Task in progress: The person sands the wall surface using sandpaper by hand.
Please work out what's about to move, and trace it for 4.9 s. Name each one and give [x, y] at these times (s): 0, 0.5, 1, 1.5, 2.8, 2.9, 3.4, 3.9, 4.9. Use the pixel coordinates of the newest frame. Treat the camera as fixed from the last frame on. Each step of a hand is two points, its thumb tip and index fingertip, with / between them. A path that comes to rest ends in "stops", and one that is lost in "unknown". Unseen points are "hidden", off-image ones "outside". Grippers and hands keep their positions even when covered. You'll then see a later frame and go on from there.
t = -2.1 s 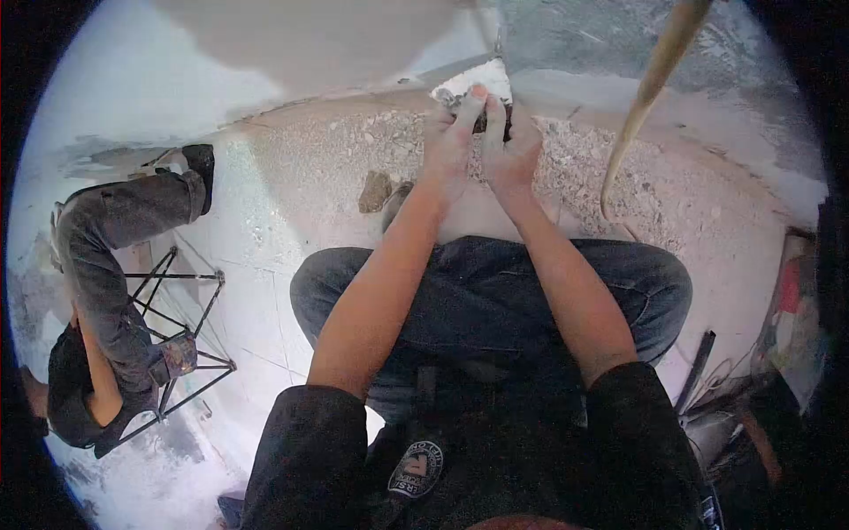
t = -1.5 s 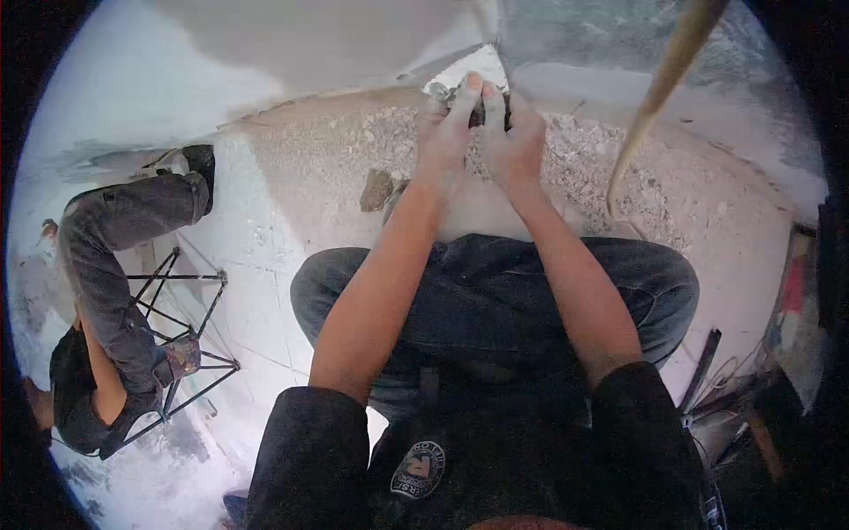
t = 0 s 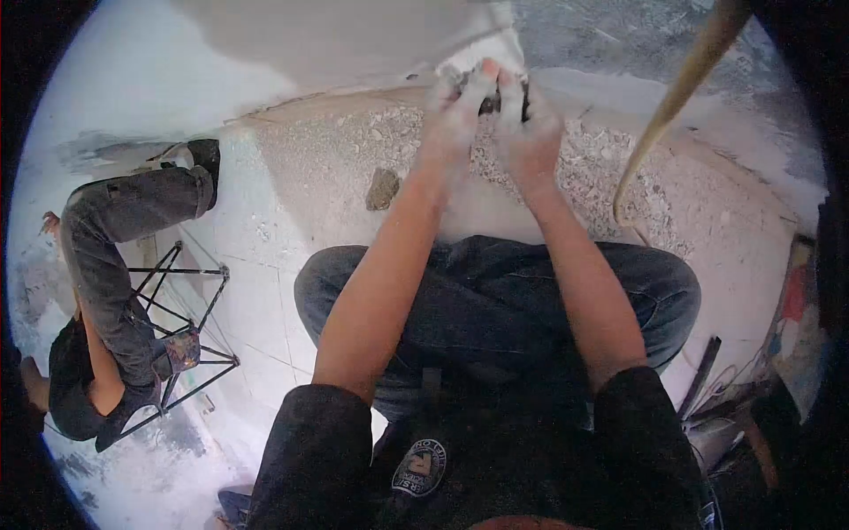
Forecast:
right hand: [505, 84]/[506, 84] [499, 80]/[498, 83] [504, 74]/[502, 66] [500, 72]/[498, 78] [505, 83]/[503, 87] [506, 80]/[504, 80] [499, 81]/[499, 82] [500, 85]/[499, 87] [502, 78]/[497, 90]

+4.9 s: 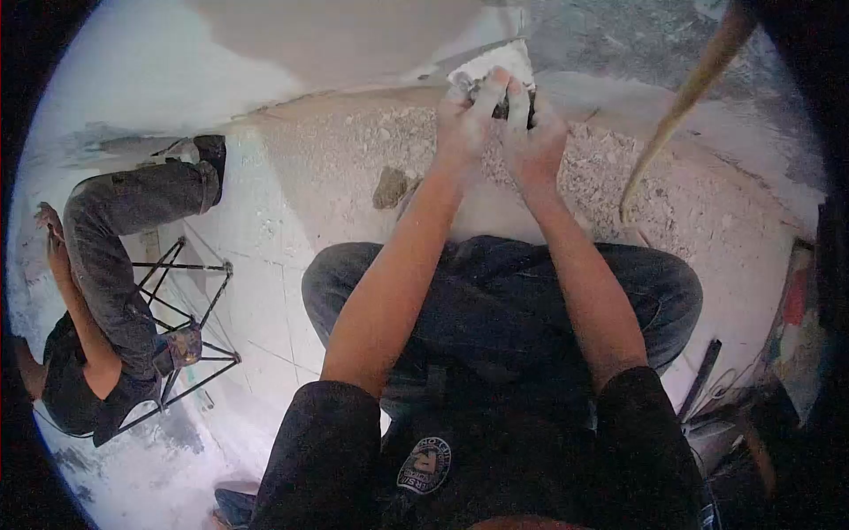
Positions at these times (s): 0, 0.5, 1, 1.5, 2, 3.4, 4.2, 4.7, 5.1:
white dusty flat sanding pad: [496, 72] [496, 72] [498, 42] [491, 68] [492, 72] [488, 76] [492, 75] [486, 85] [477, 82]
left hand: [502, 70]/[507, 71] [499, 76]/[504, 76] [488, 55]/[497, 56] [492, 69]/[502, 73] [495, 70]/[503, 76] [491, 78]/[502, 83] [497, 75]/[504, 78] [492, 87]/[495, 91] [486, 80]/[484, 77]
right hand: [513, 80]/[508, 91] [512, 87]/[510, 90] [522, 62]/[518, 65] [509, 86]/[505, 83] [506, 86]/[506, 87] [503, 91]/[505, 92] [511, 87]/[509, 93] [502, 99]/[502, 109] [501, 94]/[491, 101]

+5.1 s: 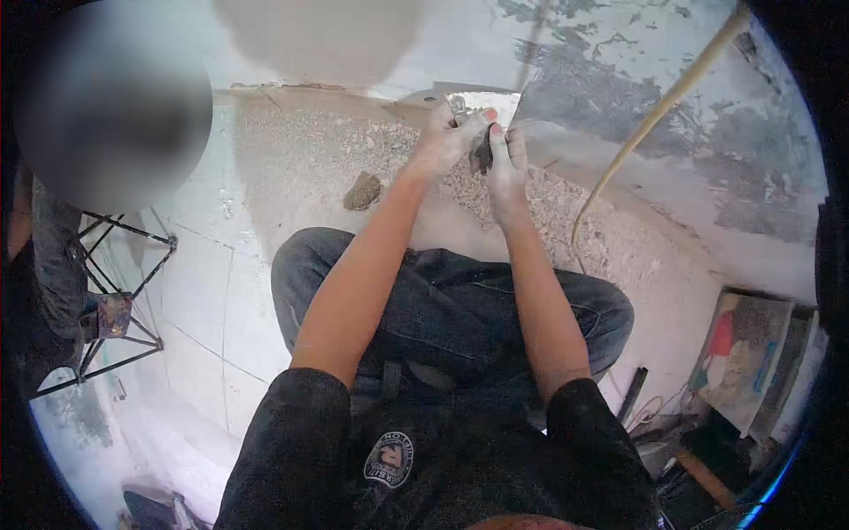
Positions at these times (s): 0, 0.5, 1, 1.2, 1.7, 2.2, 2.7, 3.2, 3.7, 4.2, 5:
white dusty flat sanding pad: [483, 113] [491, 101] [483, 102] [484, 103] [493, 97] [482, 107] [488, 101] [479, 107] [483, 104] [491, 95] [484, 104]
left hand: [495, 112]/[489, 111] [502, 96]/[503, 98] [494, 96]/[491, 99] [494, 97]/[491, 101] [499, 93]/[498, 96] [494, 100]/[492, 102] [497, 97]/[493, 103] [489, 102]/[488, 106] [492, 97]/[494, 104] stops
right hand: [497, 126]/[486, 131] [500, 112]/[497, 110] [494, 112]/[495, 102] [494, 113]/[494, 104] [499, 108]/[496, 99] [492, 116]/[493, 109] [499, 109]/[490, 108] [492, 114]/[490, 109] [494, 113]/[491, 108] [501, 107]/[493, 110] [496, 114]/[495, 108]

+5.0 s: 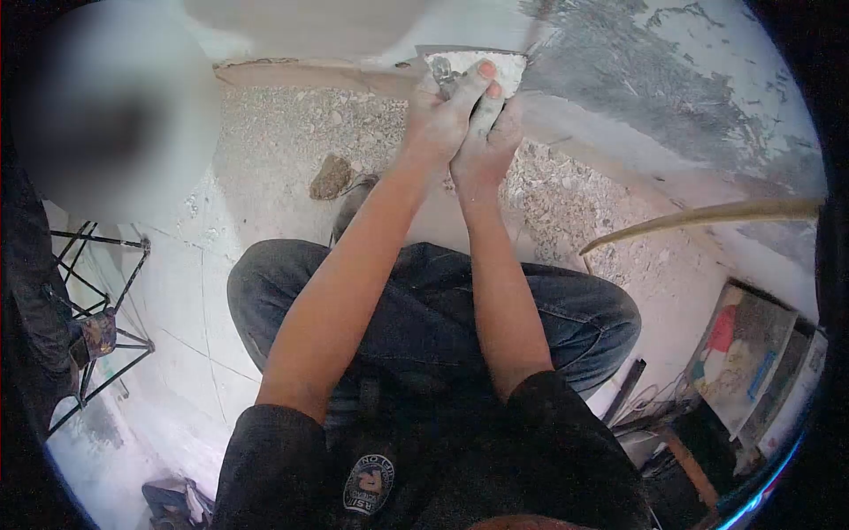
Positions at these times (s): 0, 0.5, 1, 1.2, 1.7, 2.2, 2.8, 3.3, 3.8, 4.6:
right hand: [492, 86]/[490, 77] [493, 86]/[485, 79] [491, 85]/[483, 79] [499, 84]/[489, 81] [499, 81]/[489, 76] [492, 87]/[485, 79] [496, 82]/[486, 85] [491, 87]/[484, 85] [489, 89]/[481, 92] [502, 83]/[492, 83]

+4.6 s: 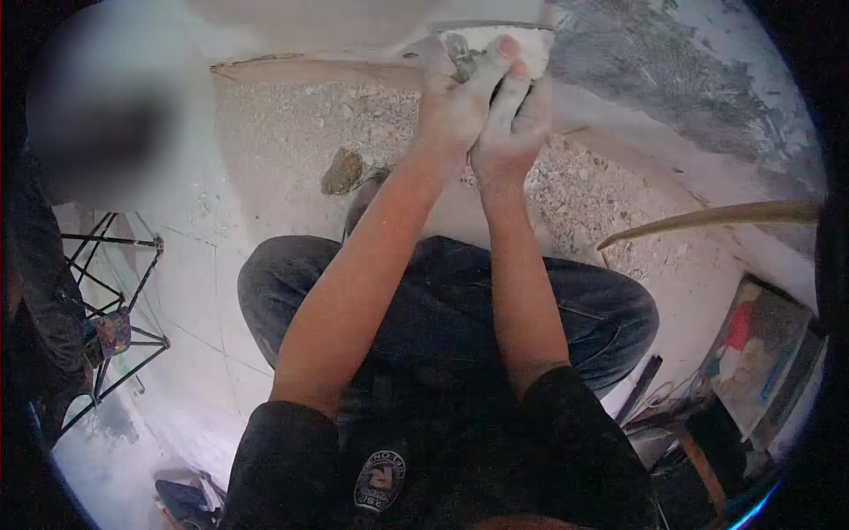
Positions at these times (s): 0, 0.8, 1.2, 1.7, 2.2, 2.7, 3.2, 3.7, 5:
white dusty flat sanding pad: [497, 52] [497, 48] [488, 54] [487, 53] [489, 52] [502, 51] [494, 55] [491, 53] [482, 71]
left hand: [513, 50]/[511, 50] [510, 48]/[510, 51] [507, 39]/[512, 45] [507, 38]/[509, 40] [506, 43]/[506, 47] [523, 48]/[518, 54] [510, 47]/[513, 49] [511, 48]/[509, 53] [493, 67]/[489, 73]
right hand: [513, 71]/[503, 71] [514, 62]/[501, 66] [508, 65]/[495, 64] [511, 64]/[499, 64] [515, 64]/[500, 63] [525, 58]/[506, 63] [514, 69]/[501, 75] [510, 69]/[496, 73] [497, 79]/[486, 86]

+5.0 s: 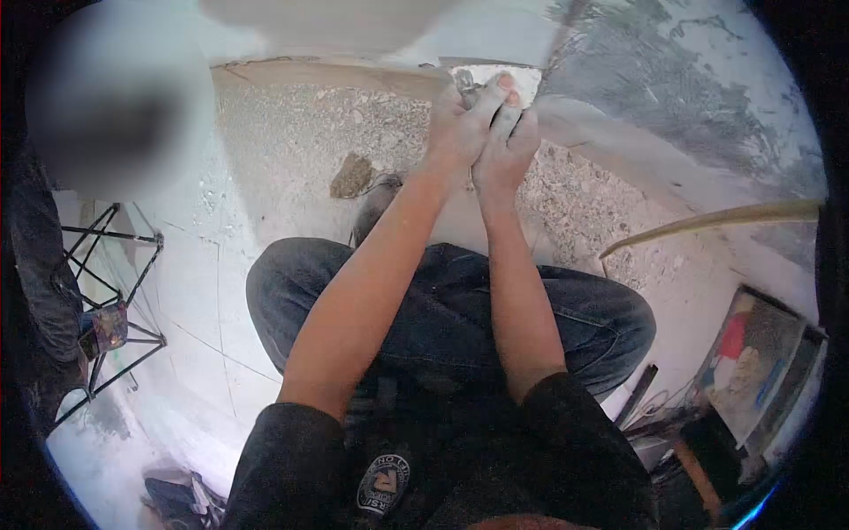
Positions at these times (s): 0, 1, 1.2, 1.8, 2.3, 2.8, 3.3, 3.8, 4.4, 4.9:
white dusty flat sanding pad: [496, 85] [503, 80] [497, 88] [498, 84] [497, 82] [507, 71] [498, 80] [495, 80] [504, 70] [501, 73]
left hand: [508, 82]/[503, 87] [515, 74]/[518, 79] [516, 76]/[517, 83] [506, 76]/[512, 84] [508, 75]/[512, 82] [516, 62]/[524, 70] [506, 73]/[509, 81] [508, 75]/[509, 79] [517, 59]/[516, 60] [517, 69]/[516, 74]
right hand: [511, 94]/[498, 100] [522, 90]/[511, 102] [517, 92]/[508, 102] [514, 94]/[510, 99] [512, 91]/[506, 96] [524, 85]/[517, 84] [512, 93]/[504, 91] [510, 92]/[503, 92] [523, 81]/[513, 78] [518, 86]/[509, 77]

